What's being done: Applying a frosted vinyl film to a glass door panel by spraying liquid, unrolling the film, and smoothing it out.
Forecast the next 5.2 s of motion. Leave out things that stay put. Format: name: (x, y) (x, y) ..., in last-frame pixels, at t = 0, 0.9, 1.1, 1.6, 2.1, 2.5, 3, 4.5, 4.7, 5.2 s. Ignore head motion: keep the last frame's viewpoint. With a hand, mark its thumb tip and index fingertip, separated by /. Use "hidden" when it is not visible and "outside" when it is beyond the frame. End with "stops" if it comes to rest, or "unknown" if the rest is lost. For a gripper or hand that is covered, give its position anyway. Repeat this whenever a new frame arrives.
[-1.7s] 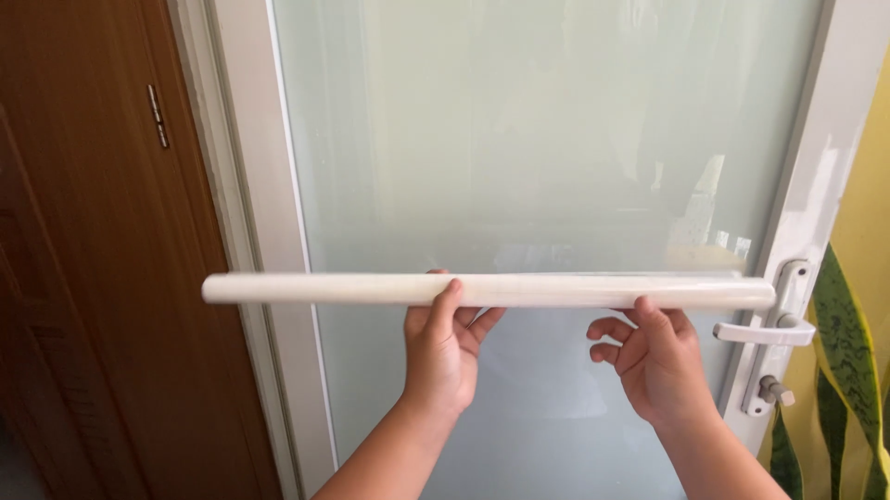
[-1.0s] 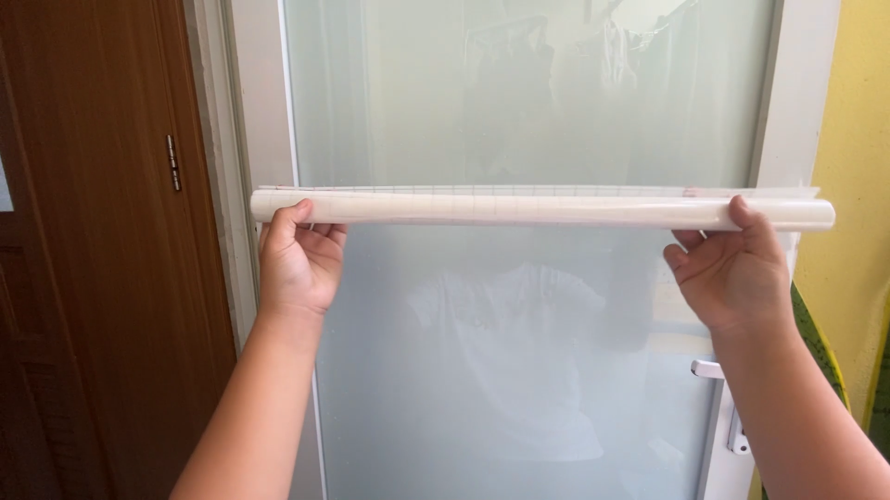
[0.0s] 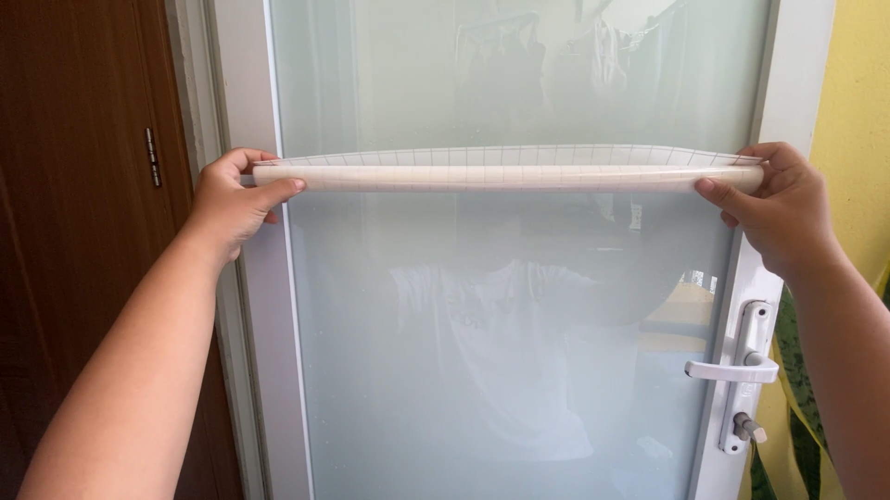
frosted vinyl film with grid pattern: (509, 174) (505, 180) (503, 178) (504, 182) (504, 185) (504, 188) (497, 190) (495, 195) stops
left hand: (300, 184)/(281, 166) (317, 189)/(292, 170) (316, 188)/(291, 169) (319, 197)/(294, 179) (322, 202)/(296, 169) (319, 209)/(318, 176) (293, 212)/(319, 202) (309, 210)/(331, 191) stops
right hand: (704, 185)/(737, 170) (682, 197)/(712, 178) (678, 195)/(708, 177) (676, 200)/(707, 179) (671, 206)/(705, 185) (667, 210)/(697, 187) (646, 198)/(642, 184) (662, 213)/(646, 197) (657, 218)/(645, 199) (660, 209)/(647, 199)

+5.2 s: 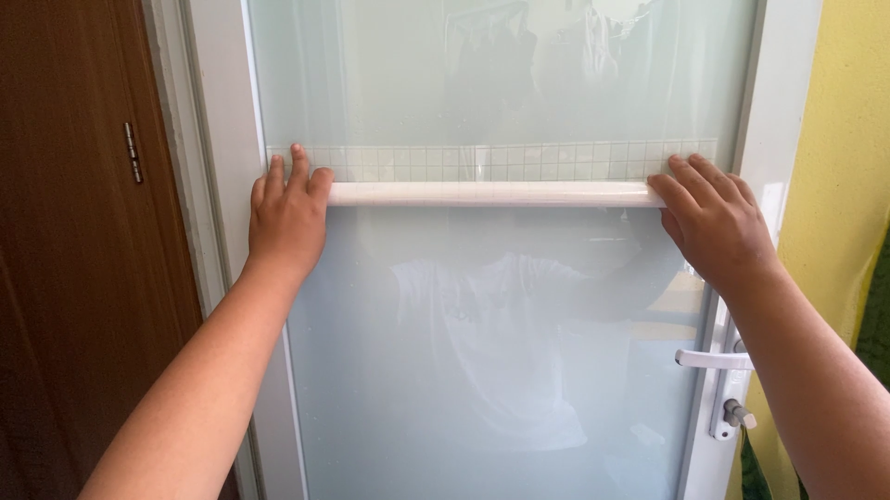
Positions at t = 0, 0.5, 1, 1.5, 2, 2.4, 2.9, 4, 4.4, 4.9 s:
frosted vinyl film with grid pattern: (492, 185) (494, 186) (496, 188) (494, 189) (494, 189) (496, 188) (495, 189) (495, 221) stops
left hand: (300, 204)/(319, 184) (302, 207)/(321, 185) (304, 205)/(321, 186) (303, 204)/(320, 186) (304, 207)/(320, 186) (305, 206)/(321, 189) (321, 225)/(325, 193) (375, 317)/(327, 251) stops
right hand: (674, 197)/(660, 186) (679, 204)/(665, 192) (676, 206)/(663, 190) (676, 205)/(661, 193) (674, 204)/(661, 193) (675, 204)/(662, 193) (663, 218)/(659, 193) (678, 269)/(660, 262) stops

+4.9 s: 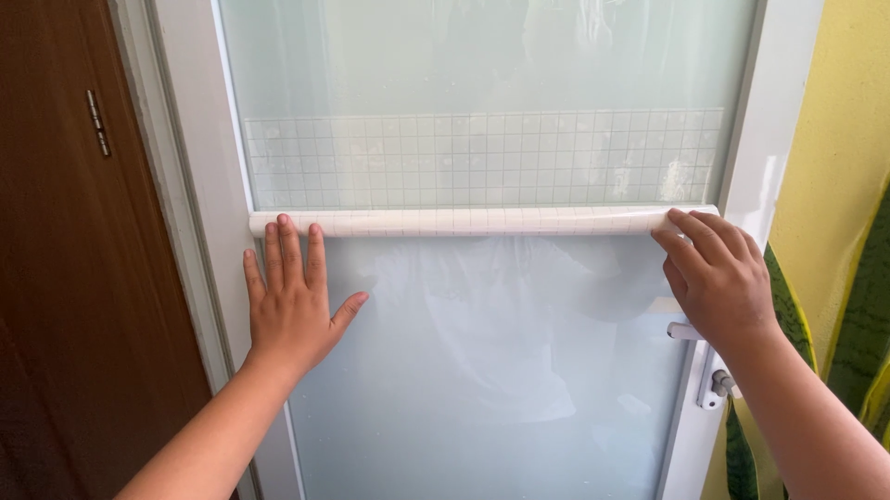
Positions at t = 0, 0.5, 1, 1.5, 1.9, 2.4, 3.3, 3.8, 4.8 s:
frosted vinyl film with grid pattern: (484, 194) (484, 229) (488, 284) (480, 316) (469, 310) (465, 315) (472, 316) (474, 318) (482, 321)
left hand: (363, 295)/(311, 226) (371, 336)/(331, 267) (383, 451)/(370, 397) outside/(402, 473) (460, 407)/(455, 375) (463, 378)/(456, 344) (459, 373)/(453, 340) (455, 368)/(448, 336) (413, 275)/(394, 239)
right hand: (679, 245)/(660, 235) (627, 297)/(632, 246) (603, 451)/(597, 409) outside (630, 431)/(652, 371) (633, 443)/(634, 413) (617, 410)/(650, 341) (617, 405)/(658, 338) (714, 233)/(689, 197)

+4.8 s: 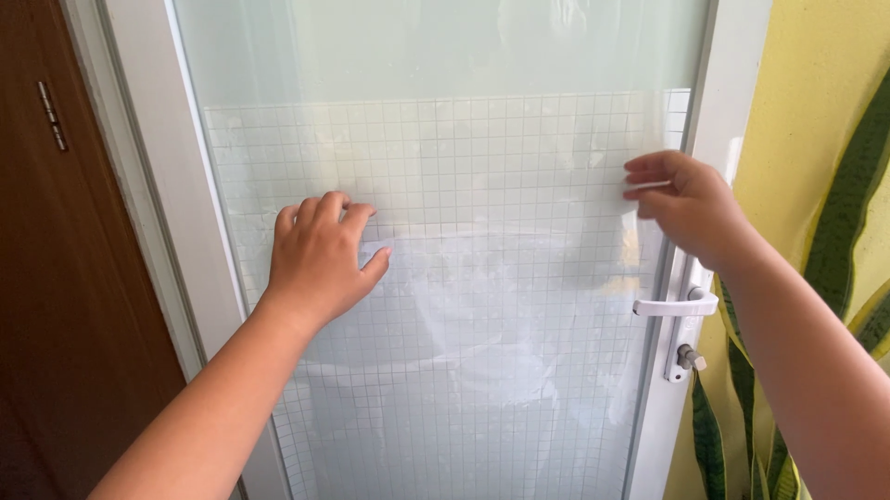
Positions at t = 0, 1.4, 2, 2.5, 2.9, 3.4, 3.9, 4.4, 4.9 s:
frosted vinyl film with grid pattern: (456, 299) (462, 295) (463, 399) stops
left hand: (384, 251)/(365, 219) (339, 216)/(284, 158) (435, 241)/(429, 216) (446, 417)/(450, 396) outside outside outside outside outside
right hand: (647, 205)/(627, 174) (548, 190)/(588, 127) (451, 250)/(446, 219) (475, 430)/(467, 407) outside outside outside outside (579, 483)/(561, 430)

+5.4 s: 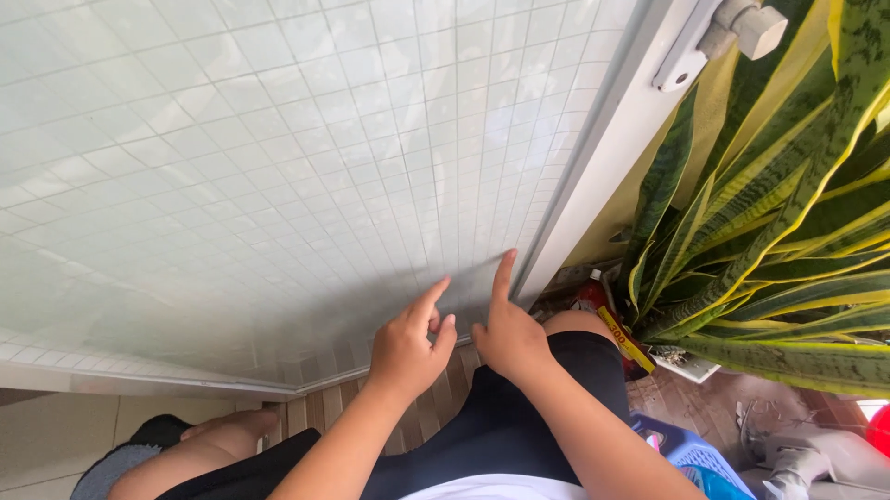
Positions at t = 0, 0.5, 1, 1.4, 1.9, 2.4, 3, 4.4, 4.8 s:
left hand: (449, 319)/(446, 281) (454, 319)/(457, 300) (447, 324)/(449, 319) (448, 333)/(449, 329) (456, 331)/(456, 325) (477, 319)/(495, 295) (497, 327)/(504, 279) (557, 219)/(567, 143) (565, 172)/(570, 67)
right hand: (482, 326)/(509, 259) (475, 296)/(489, 251) (466, 350)/(471, 341) (489, 333)/(511, 276) (490, 347)/(503, 353) (506, 298)/(514, 306) (518, 306)/(518, 286) (567, 204)/(594, 128) (587, 166)/(609, 69)

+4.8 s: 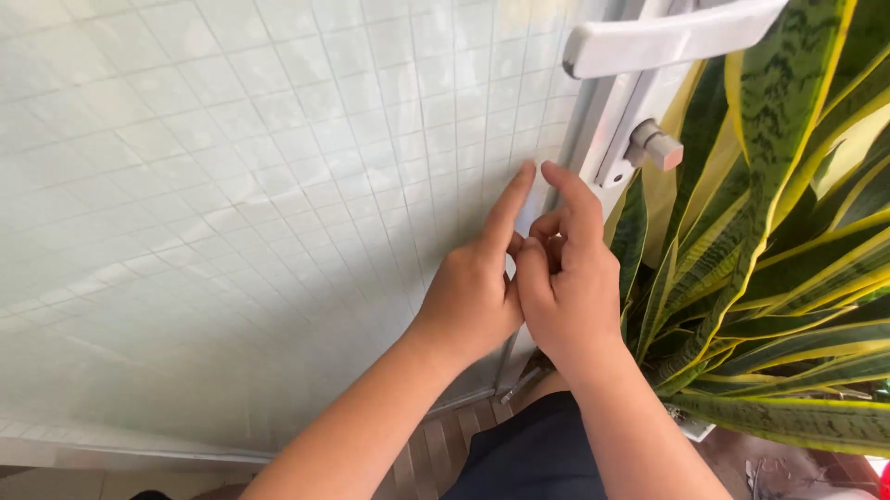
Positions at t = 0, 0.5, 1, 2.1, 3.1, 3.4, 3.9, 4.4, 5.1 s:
left hand: (526, 253)/(521, 170) (509, 292)/(497, 197) (297, 321)/(222, 221) (45, 438)/outside (181, 443)/(134, 408) (210, 447)/(159, 429) (249, 445)/(233, 444) (267, 452)/(233, 447) (275, 456)/(259, 453)
right hand: (545, 247)/(554, 170) (517, 267)/(526, 189) (250, 317)/(240, 225) outside (118, 471)/(93, 435) (174, 466)/(163, 422) (212, 460)/(211, 433) (234, 460)/(238, 441) (404, 416)/(400, 399)

